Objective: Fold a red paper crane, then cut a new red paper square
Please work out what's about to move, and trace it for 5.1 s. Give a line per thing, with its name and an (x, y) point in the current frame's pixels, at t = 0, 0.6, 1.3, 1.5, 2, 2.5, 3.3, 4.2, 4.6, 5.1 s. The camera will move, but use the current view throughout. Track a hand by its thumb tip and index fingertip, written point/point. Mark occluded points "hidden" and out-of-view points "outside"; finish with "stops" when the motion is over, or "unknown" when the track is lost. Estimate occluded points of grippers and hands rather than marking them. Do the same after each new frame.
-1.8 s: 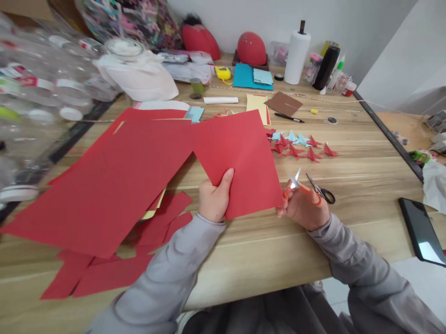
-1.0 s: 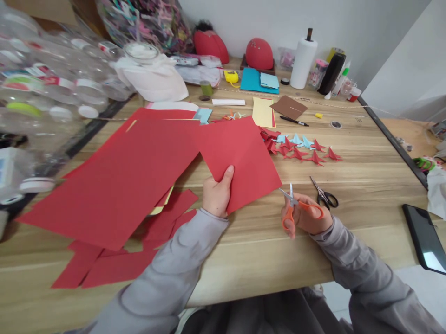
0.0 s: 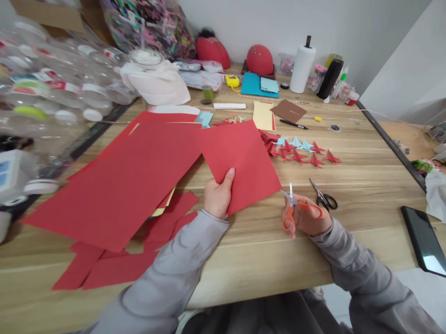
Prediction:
red paper square: (242, 164) (257, 175) (257, 186) (259, 186) (256, 189) (257, 189) (254, 186) (250, 182) (255, 186) (256, 189)
orange-handled scissors: (293, 204) (296, 199) (299, 204) (298, 204) (299, 200) (300, 199) (297, 198) (297, 195) (298, 194) (300, 198)
left hand: (235, 168)/(235, 171) (249, 177)/(248, 175) (248, 179)/(245, 169) (247, 183)/(247, 172) (248, 179)/(238, 170) (244, 176)/(237, 170) (242, 176)/(234, 171) (240, 174)/(230, 168) (247, 178)/(233, 169) (247, 180)/(236, 169)
right hand: (309, 208)/(290, 210) (307, 200)/(282, 192) (312, 210)/(280, 197) (314, 209)/(281, 196) (312, 203)/(283, 195) (312, 198)/(292, 202) (309, 201)/(290, 200) (311, 197)/(293, 199) (309, 194)/(288, 198) (312, 196)/(288, 203)

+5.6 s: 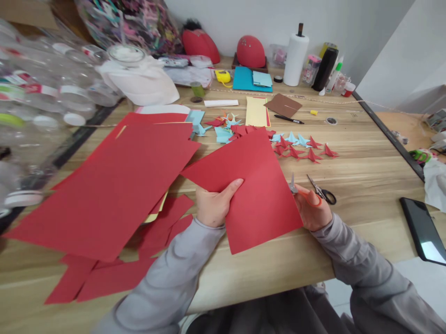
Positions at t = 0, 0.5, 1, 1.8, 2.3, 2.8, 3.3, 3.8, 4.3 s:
red paper square: (251, 187) (251, 187) (254, 190) (252, 187) (262, 190) (257, 187) (259, 193) (246, 180) (247, 182)
orange-handled scissors: (296, 192) (297, 193) (297, 192) (300, 187) (310, 173) (301, 178) (293, 194) (299, 188) (294, 196)
right hand: (307, 193)/(285, 190) (310, 195)/(285, 195) (307, 194)/(285, 190) (311, 194)/(296, 191) (310, 176)/(300, 173) (293, 190)/(295, 173) (287, 204)/(287, 183) (305, 196)/(285, 190) (307, 206)/(282, 203)

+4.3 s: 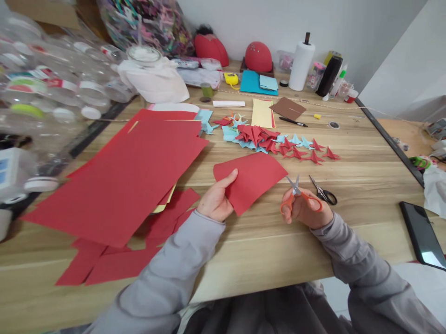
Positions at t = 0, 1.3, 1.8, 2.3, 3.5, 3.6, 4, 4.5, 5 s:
red paper square: (252, 180) (254, 182) (246, 178) (244, 176) (227, 155) (224, 154) (226, 156) (224, 155) (222, 154)
orange-handled scissors: (297, 193) (298, 189) (292, 188) (289, 190) (292, 201) stops
left hand: (239, 171)/(242, 168) (244, 175)/(245, 168) (244, 183)/(235, 168) (245, 181)/(244, 172) (228, 166)/(215, 159) (225, 166)/(213, 160) (225, 168)/(215, 162) (222, 165)/(211, 161) (220, 165)/(208, 159)
right hand: (309, 202)/(285, 200) (311, 192)/(288, 191) (294, 181)/(289, 192) (291, 193)/(279, 187) (305, 214)/(284, 206) (306, 215)/(286, 206) (307, 214)/(282, 205) (309, 204)/(283, 204) (310, 202)/(285, 208)

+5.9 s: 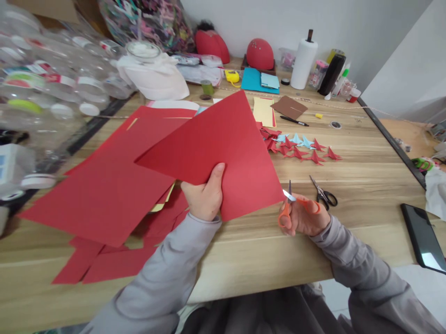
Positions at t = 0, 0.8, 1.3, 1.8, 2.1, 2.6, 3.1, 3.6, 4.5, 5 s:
red paper square: (225, 156) (236, 161) (238, 162) (233, 159) (240, 163) (239, 161) (246, 167) (247, 169) (240, 163) (241, 163)
left hand: (222, 164)/(211, 156) (230, 165)/(220, 158) (231, 167)/(221, 160) (229, 166)/(218, 158) (234, 169)/(225, 161) (245, 174)/(224, 156) (243, 173)/(233, 162) (244, 175)/(233, 163) (238, 171)/(224, 161) (237, 170)/(223, 161)
right hand: (309, 202)/(287, 209) (307, 207)/(284, 202) (312, 207)/(284, 210) (317, 208)/(287, 206) (317, 209)/(288, 211) (314, 204)/(284, 191) (315, 206)/(287, 206) (314, 210)/(289, 210) (313, 205)/(284, 203) (316, 206)/(285, 201)

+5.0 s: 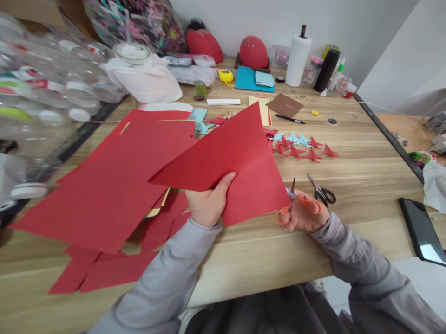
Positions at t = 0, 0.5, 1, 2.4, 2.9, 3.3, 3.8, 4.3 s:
red paper square: (236, 164) (238, 166) (233, 164) (240, 165) (246, 172) (244, 168) (244, 167) (248, 172)
orange-handled scissors: (293, 199) (292, 199) (293, 199) (296, 194) (296, 199) (296, 193) stops
left hand: (233, 171)/(218, 162) (234, 172)/(220, 163) (233, 172)/(222, 164) (232, 174)/(222, 161) (236, 175)/(229, 163) (235, 176)/(225, 163) (234, 175)/(226, 163) (237, 175)/(230, 163)
right hand: (313, 204)/(283, 201) (314, 204)/(285, 205) (315, 204)/(286, 205) (317, 196)/(287, 199) (318, 204)/(289, 205) (313, 201)/(289, 192) (315, 201)/(291, 197) (315, 195)/(293, 197)

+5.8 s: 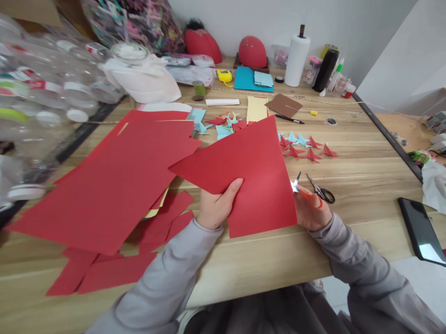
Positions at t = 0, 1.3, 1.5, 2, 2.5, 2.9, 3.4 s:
right hand: (312, 195)/(283, 189) (311, 193)/(282, 191) (311, 193)/(285, 193) (313, 195)/(290, 193) (312, 195)/(285, 197) (312, 193)/(283, 193) (322, 195)/(299, 182)

